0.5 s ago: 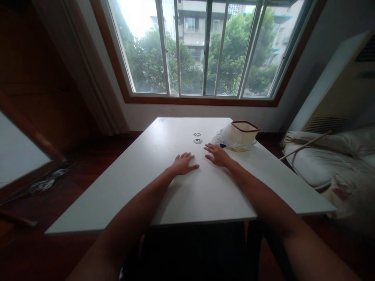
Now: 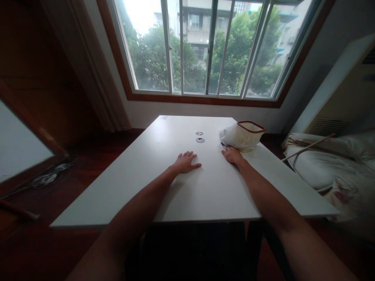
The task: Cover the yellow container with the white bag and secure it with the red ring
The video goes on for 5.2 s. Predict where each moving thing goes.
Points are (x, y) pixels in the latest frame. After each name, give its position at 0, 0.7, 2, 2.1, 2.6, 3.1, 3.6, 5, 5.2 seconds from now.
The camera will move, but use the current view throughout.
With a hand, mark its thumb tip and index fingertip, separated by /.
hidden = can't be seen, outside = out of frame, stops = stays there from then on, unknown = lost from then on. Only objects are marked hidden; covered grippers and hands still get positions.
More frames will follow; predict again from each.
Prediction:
yellow plastic container: (248, 136) (248, 136) (247, 137) (247, 137) (250, 133) (224, 128) (201, 144) (197, 149) (197, 149)
red ring: (251, 126) (251, 126) (252, 128) (252, 128) (257, 126) (227, 124) (205, 138) (222, 149) (222, 150)
white plastic bag: (243, 138) (243, 138) (239, 139) (239, 139) (242, 137) (217, 136) (197, 152) hidden (195, 150)
left hand: (200, 165)/(196, 155) (192, 157)/(188, 151) (195, 158)/(192, 161) (195, 158)/(192, 161) (195, 158)/(192, 161) (198, 158)/(193, 144) (200, 159)/(187, 134) unknown
right hand: (222, 152)/(226, 149) (207, 157)/(214, 151) (243, 136)/(246, 129) (247, 137)/(251, 128) (251, 135)/(251, 133) (233, 138)/(231, 137) (213, 152)/(214, 150) (214, 157)/(212, 149) (214, 157)/(211, 158)

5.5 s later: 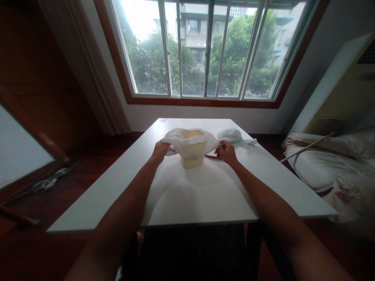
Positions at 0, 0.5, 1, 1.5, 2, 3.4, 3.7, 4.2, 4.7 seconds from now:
yellow plastic container: (192, 151) (192, 151) (194, 154) (194, 154) (200, 151) (219, 139) (209, 141) (217, 134) (219, 135)
red ring: (214, 153) (214, 153) (214, 153) (214, 153) (214, 153) (214, 153) (214, 153) (204, 158) (150, 145)
white plastic bag: (191, 143) (193, 141) (194, 140) (186, 138) hidden (151, 152) stops
left hand: (173, 140)/(173, 141) (177, 136)/(175, 130) (195, 152)/(202, 142) (179, 135)/(179, 132) unknown
right hand: (216, 145)/(216, 146) (220, 141)/(219, 139) (203, 157)/(197, 154) (201, 155)/(199, 152) (207, 149)/(205, 147) (223, 141)/(225, 141) (214, 146)/(216, 146) (223, 139)/(225, 140) (225, 139)/(227, 140)

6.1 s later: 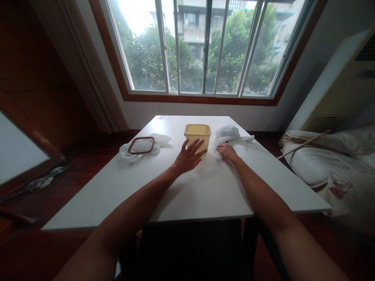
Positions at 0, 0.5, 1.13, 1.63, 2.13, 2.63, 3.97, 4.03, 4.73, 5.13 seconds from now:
yellow plastic container: (197, 139) (190, 131) stops
white plastic bag: (230, 137) (228, 139) (216, 150) (219, 135) (184, 157) (185, 161) (192, 157) stops
small purple object: (227, 142) (227, 142) (227, 142) (227, 142) (210, 144) (216, 143) (222, 143) stops
left hand: (200, 159)/(206, 150) (204, 164)/(202, 153) (198, 163)/(199, 151) (201, 155)/(200, 147) (171, 141)/(176, 143) (196, 173)/(196, 163) (185, 144)/(184, 147) (185, 145)/(184, 147) (195, 153)/(188, 152) (191, 151)/(188, 151)
right hand: (216, 148)/(217, 147) (211, 144)/(211, 141) (222, 148)/(220, 141) (239, 133)/(238, 130) (215, 140)/(212, 141) (216, 147)/(215, 146) (209, 143)/(209, 145) (208, 144)/(209, 145) (202, 146)/(204, 148) (201, 147)/(203, 150)

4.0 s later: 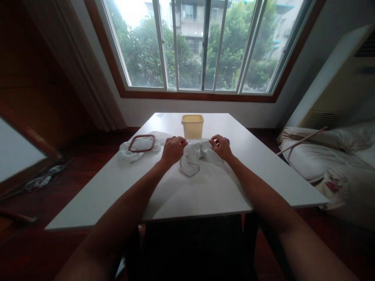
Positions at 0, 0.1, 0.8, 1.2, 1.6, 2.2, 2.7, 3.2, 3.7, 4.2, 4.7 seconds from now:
white plastic bag: (197, 155) (195, 156) (198, 157) (196, 158) (202, 151) (202, 158) (204, 162) (207, 156) (205, 150) (200, 158) (200, 148)
left hand: (186, 142)/(185, 145) (187, 143)/(186, 145) (197, 151)/(190, 150) (193, 149)/(189, 149) (191, 146)/(190, 150) (195, 149)/(194, 150) (196, 150)/(198, 150) (196, 151)/(197, 151) (192, 150)/(193, 150) (197, 150)/(196, 148) (185, 142)/(185, 143)
right hand: (210, 141)/(211, 142) (210, 142)/(210, 143) (204, 144)/(206, 145) (203, 145)/(205, 148) (211, 139)/(212, 142) (200, 149)/(196, 146) (202, 147)/(202, 146) (209, 140)/(208, 143) (216, 137)/(215, 139) (199, 151)/(197, 149) (213, 139)/(215, 141)

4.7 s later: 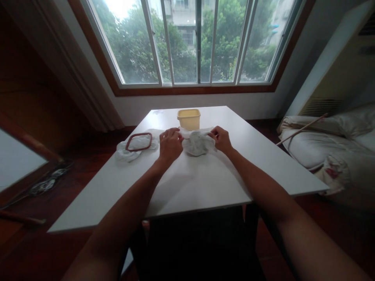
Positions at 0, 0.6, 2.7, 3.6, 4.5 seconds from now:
white plastic bag: (197, 142) (196, 150) (194, 146) (198, 150) (205, 140)
left hand: (181, 138)/(182, 138) (193, 144)/(190, 145) (192, 145)/(194, 141) (187, 124)/(184, 121) (182, 136)/(183, 133)
right hand: (210, 133)/(212, 135) (201, 140)/(200, 140) (199, 147)/(196, 132) (205, 149)/(204, 142) (210, 138)/(213, 134)

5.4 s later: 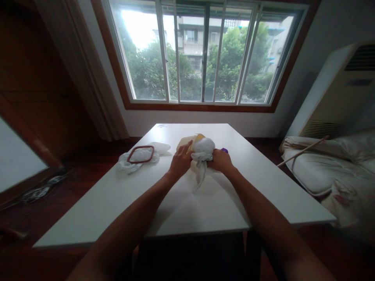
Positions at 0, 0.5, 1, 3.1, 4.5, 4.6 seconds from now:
yellow plastic container: (191, 146) (194, 147) (209, 149) (191, 159) stops
white plastic bag: (202, 156) (200, 161) (206, 162) (183, 145) (199, 154) (199, 154)
left hand: (192, 156)/(197, 151) (192, 157)/(197, 144) (202, 162)/(205, 158) unknown
right hand: (207, 161)/(210, 157) (209, 158)/(202, 147) (204, 155)/(202, 147) (213, 148)/(212, 142) (201, 159)/(198, 160) (199, 162)/(198, 163)

